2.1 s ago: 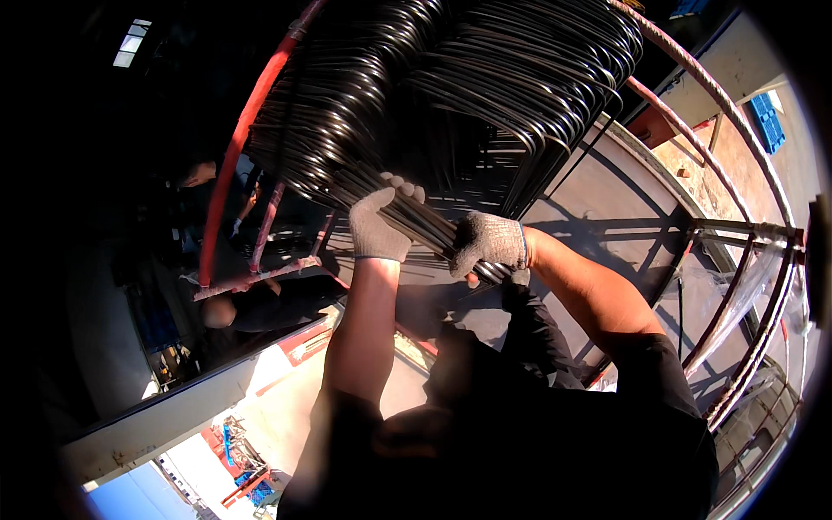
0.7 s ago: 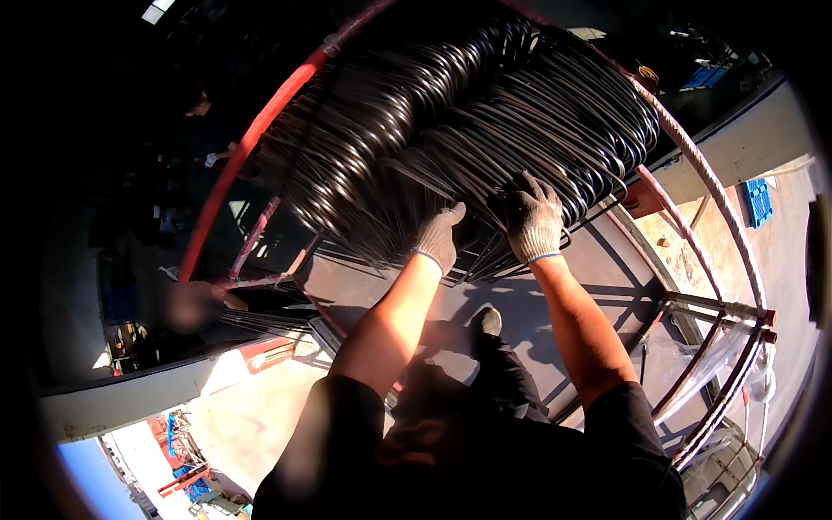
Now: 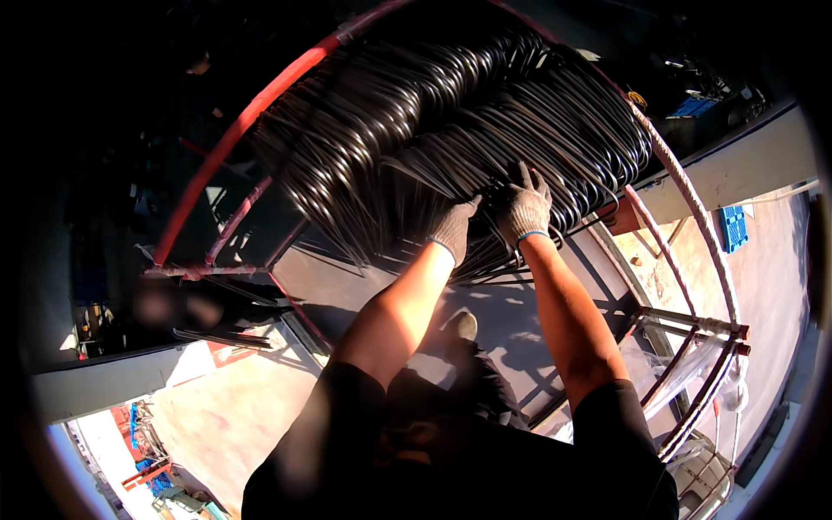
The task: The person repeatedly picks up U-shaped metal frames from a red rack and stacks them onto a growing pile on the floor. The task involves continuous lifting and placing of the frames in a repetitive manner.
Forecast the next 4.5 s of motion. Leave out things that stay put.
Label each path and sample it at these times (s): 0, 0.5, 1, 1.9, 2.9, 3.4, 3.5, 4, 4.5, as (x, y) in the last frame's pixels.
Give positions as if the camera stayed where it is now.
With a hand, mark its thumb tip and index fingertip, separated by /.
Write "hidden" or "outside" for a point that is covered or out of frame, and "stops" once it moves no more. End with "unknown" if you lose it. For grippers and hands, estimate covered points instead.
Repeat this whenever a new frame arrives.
single black U-shaped metal frame: hidden (619, 40) (729, 229) (194, 455) (258, 435) (251, 420) (252, 419) (250, 407) (212, 374)
bundle of black U-shaped metal frames: hidden hidden hidden (198, 362) (198, 362) (210, 369) (212, 373) (220, 378) (235, 386)
left hand: (470, 199)/(470, 200) (472, 196)/(468, 204) (383, 346)/(385, 354) (221, 473)/(222, 455) (259, 433)/(259, 429) (255, 424)/(250, 415) (256, 423)/(251, 415) (255, 414)/(251, 406) (230, 401)/(230, 397)
right hand: (501, 196)/(506, 180) (635, 75)/(634, 69) (750, 140)/(744, 135) (200, 461)/(203, 458) (210, 328)/(205, 336) (201, 339)/(197, 343) (204, 343)/(200, 347) (213, 350)/(213, 356) (226, 380)/(224, 376)

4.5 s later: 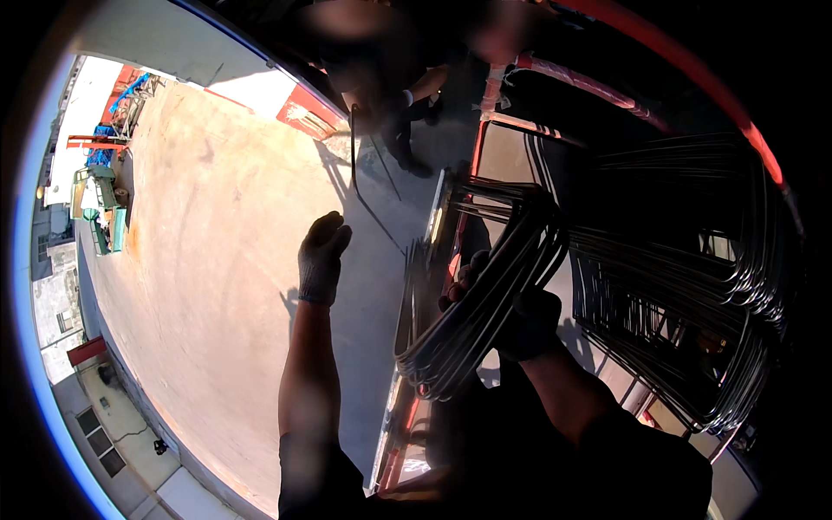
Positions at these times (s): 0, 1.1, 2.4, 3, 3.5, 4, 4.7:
bundle of black U-shaped metal frames: (487, 296) (596, 501) (710, 366) (706, 348) hidden hidden hidden
left hand: (347, 231)/(341, 216) outside/(633, 497) (720, 357)/(718, 354) (728, 365)/(722, 363) (582, 365)/(578, 365) (480, 313)/(479, 313) (421, 262)/(425, 255)
right hand: (522, 297)/(481, 257) outside/(635, 483) (676, 425)/(669, 411) (675, 411)/(669, 395) (639, 410)/(629, 404) (619, 382)/(607, 385) (600, 369)/(594, 376)

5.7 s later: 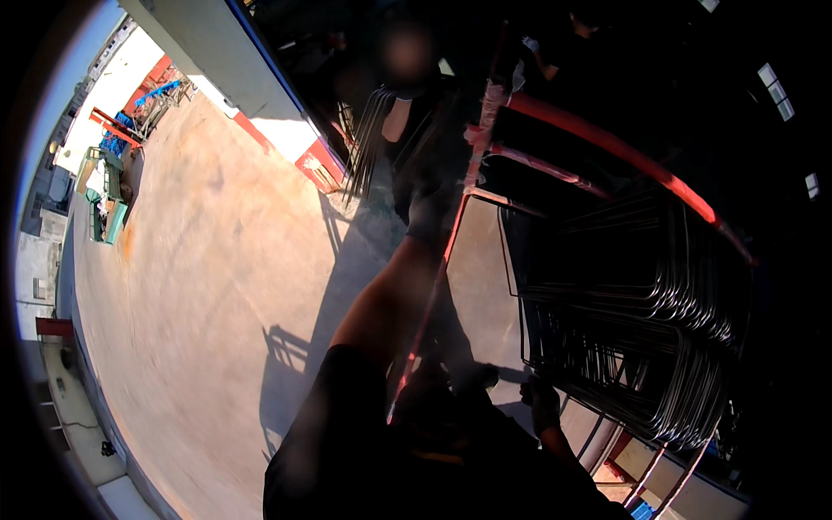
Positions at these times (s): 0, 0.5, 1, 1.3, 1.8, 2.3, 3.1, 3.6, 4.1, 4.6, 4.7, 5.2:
bundle of black U-shaped metal frames: (397, 114) (373, 141) (363, 186) (380, 235) (515, 398) (600, 415) (643, 366) (654, 383) (657, 379) hidden hidden hidden
left hand: (446, 180)/(450, 178) (390, 163)/(386, 163) (353, 184)/(365, 161) (344, 235)/(363, 207) (519, 412)/(549, 369) (612, 412)/(618, 393) (658, 366)/(655, 364) (657, 358)/(649, 358) (652, 372)/(640, 368) (474, 310)/(473, 315) (451, 302)/(450, 304) (381, 202)/(386, 203)
right hand: (533, 380)/(526, 381) (529, 403)/(526, 402) (524, 405)/(523, 399) (527, 370)/(525, 361) (529, 391)/(503, 376) (570, 422)/(561, 410) (586, 383)/(592, 375) (626, 431)/(624, 417) (641, 427)/(637, 408) (577, 429)/(570, 424) (564, 418)/(555, 417) (533, 377)/(525, 376)

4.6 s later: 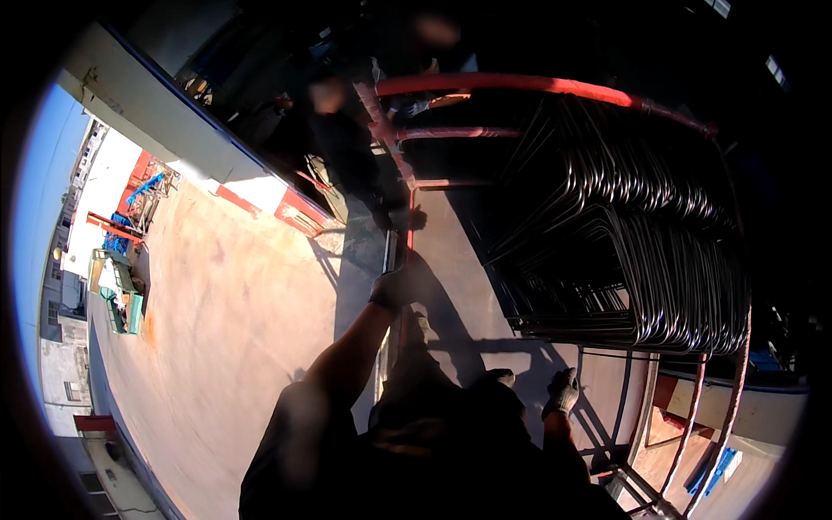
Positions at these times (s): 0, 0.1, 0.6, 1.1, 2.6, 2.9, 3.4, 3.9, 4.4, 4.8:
bundle of black U-shaped metal frames: hidden hidden hidden hidden (292, 172) (295, 183) (291, 238) (408, 313) (512, 416) (590, 462)
left hand: (406, 269)/(409, 274) (385, 268)/(386, 272) (304, 204)/(311, 206) (283, 176)/(293, 180) (293, 196)/(288, 190) (262, 201)/(270, 206) (266, 244)/(299, 257) (375, 299)/(394, 285) (525, 427)/(543, 419) (612, 485)/(624, 476)
right hand: (575, 369)/(565, 366) (550, 359)/(541, 361) (478, 313)/(476, 317) (459, 307)/(460, 312) (334, 183)/(336, 183) (311, 160)/(300, 161) (272, 229)/(275, 227) (450, 293)/(475, 272) (549, 445)/(534, 424) (578, 485)/(578, 480)

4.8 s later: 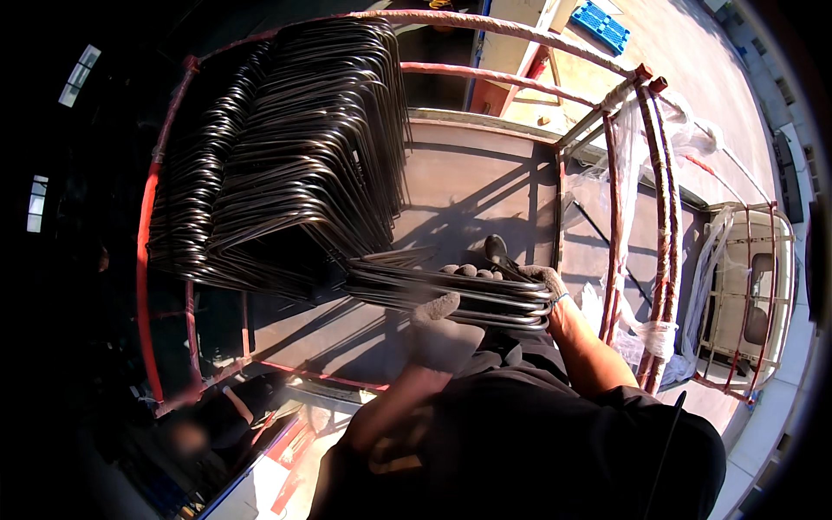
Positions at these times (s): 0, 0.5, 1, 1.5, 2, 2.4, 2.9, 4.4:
bundle of black U-shaped metal frames: (449, 294) (495, 117) (457, 44) (460, 42) (463, 42) (469, 36) (462, 36) (452, 20)
left hand: (457, 299)/(459, 269) (504, 103)/(503, 95) (454, 37)/(456, 35) (465, 42)/(458, 39) (448, 34)/(449, 36) (435, 34)/(446, 42) (448, 69)/(453, 72) (444, 172)/(444, 171)
right hand: (521, 267)/(512, 268) (528, 152)/(517, 154) (481, 94)/(476, 98) (485, 94)/(480, 93) (487, 99)/(483, 94) (492, 96)/(488, 90) (524, 53)/(522, 62) (443, 51)/(431, 21)

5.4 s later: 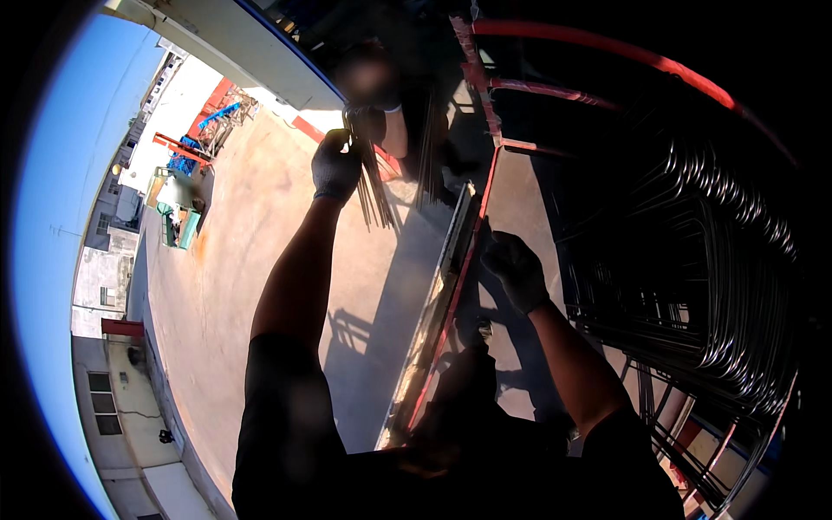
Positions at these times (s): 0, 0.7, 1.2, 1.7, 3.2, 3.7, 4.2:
bundle of black U-shaped metal frames: (387, 130) (373, 125) (373, 195) (465, 317) (727, 459) stops
left hand: (363, 141)/(349, 135) (339, 126)/(348, 138) (328, 196)/(373, 213) (459, 300)/(473, 288) (737, 471)/(739, 470) (741, 455)/(738, 455) (740, 454)/(735, 455)
right hand: (487, 259)/(495, 238) (399, 110)/(384, 107) (361, 178)/(356, 168) (483, 298)/(490, 254) (690, 478)/(692, 474) (693, 507)/(697, 491) (707, 500)/(712, 482)

